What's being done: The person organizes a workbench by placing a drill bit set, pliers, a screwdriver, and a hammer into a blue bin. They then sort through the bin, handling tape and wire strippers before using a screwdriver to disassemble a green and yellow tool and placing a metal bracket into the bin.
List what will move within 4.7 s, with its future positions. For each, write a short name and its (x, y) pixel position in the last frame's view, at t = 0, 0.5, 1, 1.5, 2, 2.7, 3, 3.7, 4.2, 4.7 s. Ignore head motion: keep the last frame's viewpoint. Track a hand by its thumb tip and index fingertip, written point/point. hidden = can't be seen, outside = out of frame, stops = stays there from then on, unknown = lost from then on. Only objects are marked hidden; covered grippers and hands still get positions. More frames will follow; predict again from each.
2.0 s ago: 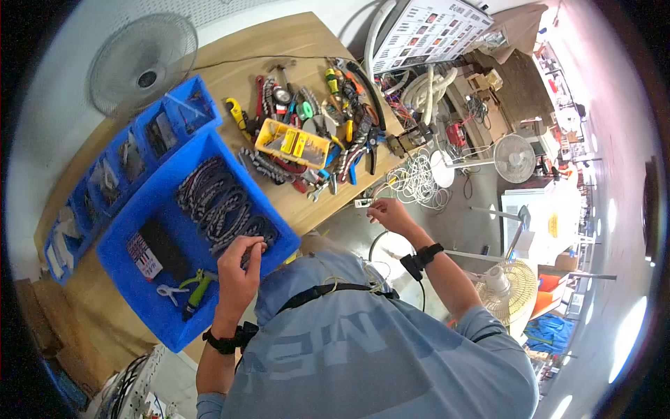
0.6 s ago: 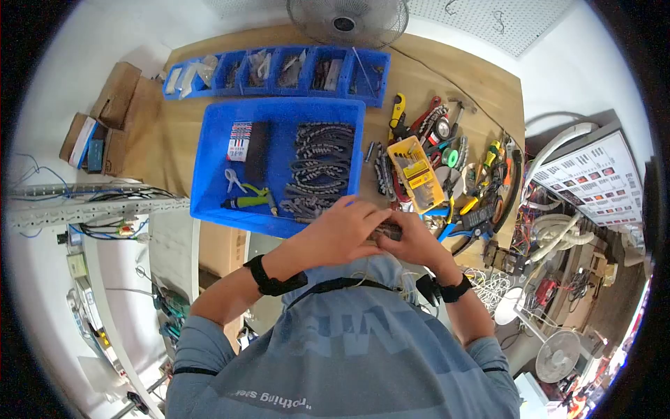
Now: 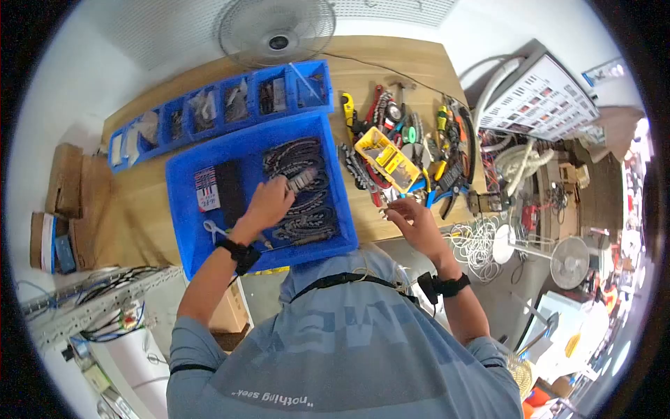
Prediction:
brown striped bungee cord: (300, 180) (298, 151) (287, 150) (284, 153) (288, 155) stops
grey striped bungee cord: (417, 127) (417, 127) (417, 127) (417, 127) (417, 127) (423, 122) (429, 130) (398, 143) (306, 210) (295, 169)
left hand: (295, 196)/(285, 193) (291, 161)/(294, 147) (289, 159)/(291, 148) (293, 157)/(293, 150) (294, 164)/(294, 165) (311, 180)/(299, 162) (322, 201)/(312, 192) (296, 229)/(282, 206) (292, 228)/(293, 214) (290, 179)/(294, 168)
right hand: (390, 214)/(390, 207) (421, 247)/(421, 242) (442, 222)/(440, 220) (444, 178)/(441, 176) (427, 147)/(425, 148) (415, 121)/(425, 119) (428, 112)/(436, 111) (411, 125)/(420, 123) (334, 216)/(339, 218) (384, 214)/(383, 219)

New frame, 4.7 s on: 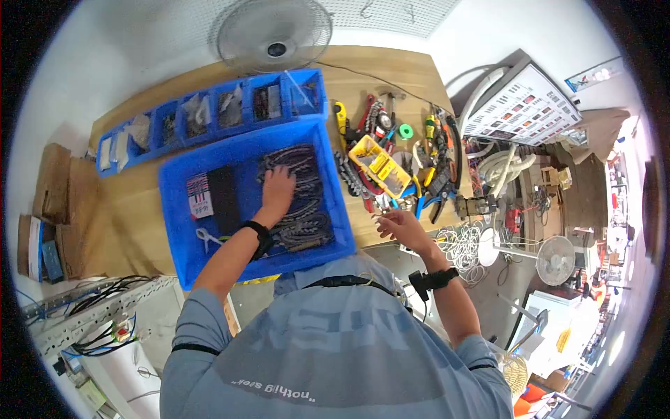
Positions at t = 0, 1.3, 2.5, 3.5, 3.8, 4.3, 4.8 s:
yellow drill bit case: (380, 167) (378, 141) (209, 186) (214, 184) stops
grey striped bungee cord: hidden hidden hidden (387, 162) (379, 169) (404, 157) (394, 175)
left hand: (286, 186)/(290, 175) (260, 245)/(257, 243) (195, 264)/(194, 260) (334, 232)/(333, 229) (362, 230)/(361, 226) (378, 230)/(374, 225) (358, 226)/(347, 203)
right hand: (381, 219)/(379, 224) (380, 171)/(391, 134) (221, 206)/(214, 189) (396, 178)/(405, 172) (374, 161)/(392, 154) (402, 148)/(413, 142) (403, 179)/(401, 162)

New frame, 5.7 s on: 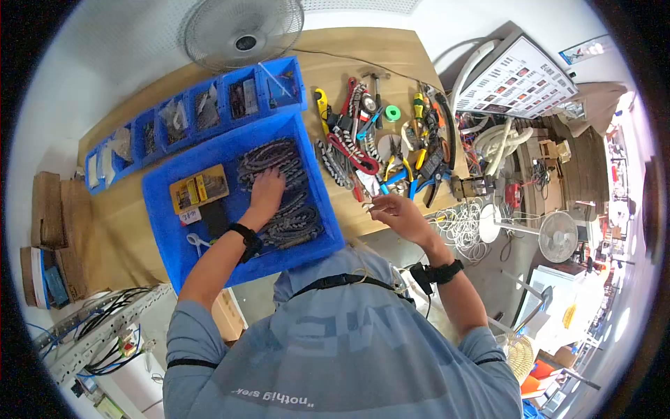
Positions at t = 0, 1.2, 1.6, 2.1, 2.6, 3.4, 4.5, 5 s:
red striped bungee cord: (354, 153) (263, 206) (275, 210) (290, 199) (294, 196) (278, 202) stops
grey striped bungee cord: (334, 164) (334, 164) (334, 164) (334, 164) (334, 164) (331, 162) (273, 226) (279, 223)
left hand: (276, 187)/(280, 175) (259, 246)/(244, 222) (268, 226)/(261, 207) (281, 207)/(280, 192) (282, 209)/(283, 200) (282, 229)/(272, 221) (219, 265)/(221, 261) (214, 275)/(216, 271)
right hand: (374, 213)/(375, 205) (295, 214)/(287, 189) (294, 209)/(290, 194) (358, 196)/(358, 189) (378, 201)/(379, 196) (338, 183)/(350, 168) (287, 233)/(284, 223) (292, 214)/(289, 210)

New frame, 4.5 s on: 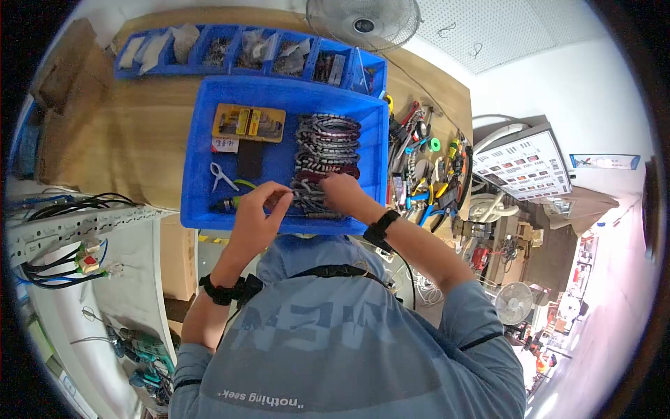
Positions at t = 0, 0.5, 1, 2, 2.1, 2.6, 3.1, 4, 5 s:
red striped bungee cord: (410, 171) (410, 171) (410, 171) (404, 173) (405, 173) (412, 169) (427, 177) (337, 200) (328, 202)
left hand: (289, 197)/(288, 195) (267, 207)/(267, 205) (298, 200)/(296, 200) (411, 205)/(405, 203) (415, 207)/(410, 204) (441, 204)/(436, 200) (447, 191)/(440, 182) (328, 215)/(330, 192) (339, 198)/(336, 199)
right hand: (329, 201)/(329, 191) (336, 186)/(333, 182) (378, 192)/(378, 190) (404, 158)/(417, 156) (406, 155)/(420, 153) (422, 154)/(422, 166) (440, 164)/(435, 172) (425, 183)/(415, 186) (437, 210)/(427, 212)

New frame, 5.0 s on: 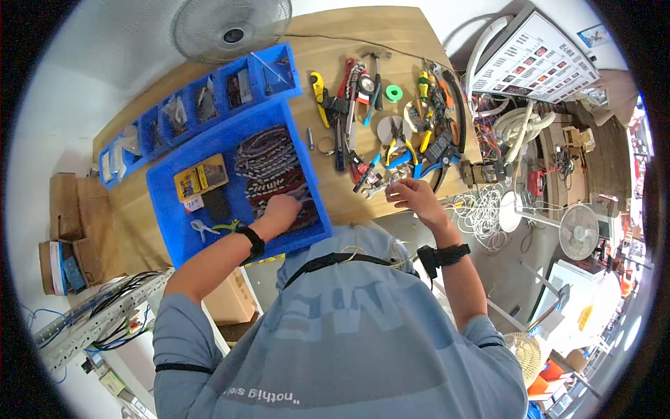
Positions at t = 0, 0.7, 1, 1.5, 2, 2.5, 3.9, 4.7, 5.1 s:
yellow and black pliers: (399, 140) (399, 140) (399, 140) (399, 138) (337, 156) (236, 216) (233, 190) stops
left hand: (291, 210)/(291, 211) (312, 199)/(309, 196) (337, 213)/(333, 209) (342, 221)/(337, 219) (307, 204)/(293, 180) (235, 235)/(239, 245) (230, 213)/(234, 214) (227, 205)/(238, 206) (251, 201)/(262, 202)
right hand: (396, 183)/(390, 188) (405, 155)/(411, 150) (406, 150)/(411, 144) (409, 145)/(412, 139) (356, 154)/(357, 142) (225, 214)/(239, 217) (231, 209)/(242, 207) (358, 159)/(356, 164) (415, 136)/(429, 123)

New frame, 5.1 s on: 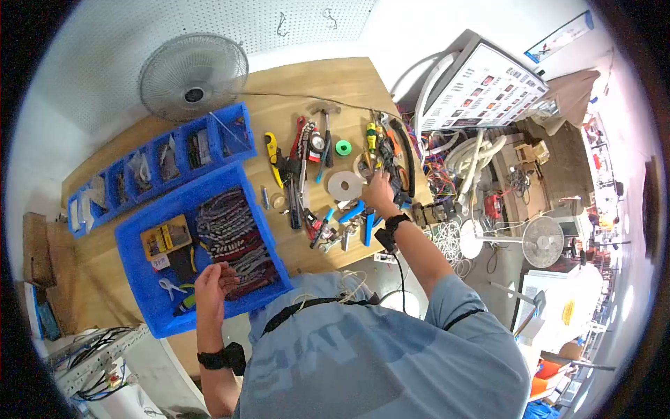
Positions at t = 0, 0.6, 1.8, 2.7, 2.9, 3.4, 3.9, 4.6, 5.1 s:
slim yellow and black tool: hidden hidden (374, 146) (170, 294) (167, 312) (156, 298) (153, 284) (166, 281) hidden
left hand: (215, 264)/(225, 264) (262, 259)/(272, 259) (240, 288)/(250, 285) (162, 322)/(155, 314) (170, 322)/(166, 312) (161, 301)/(153, 300) (154, 290)/(152, 285) (163, 277)/(164, 272) (159, 275)/(158, 268)
right hand: (365, 189)/(377, 175) (360, 171)/(373, 155) (365, 151)/(371, 150) (173, 293)/(175, 287) (166, 309)/(168, 305) (183, 283)/(188, 277) (205, 266)/(206, 261) (219, 266)/(219, 260) (211, 268)/(215, 266)

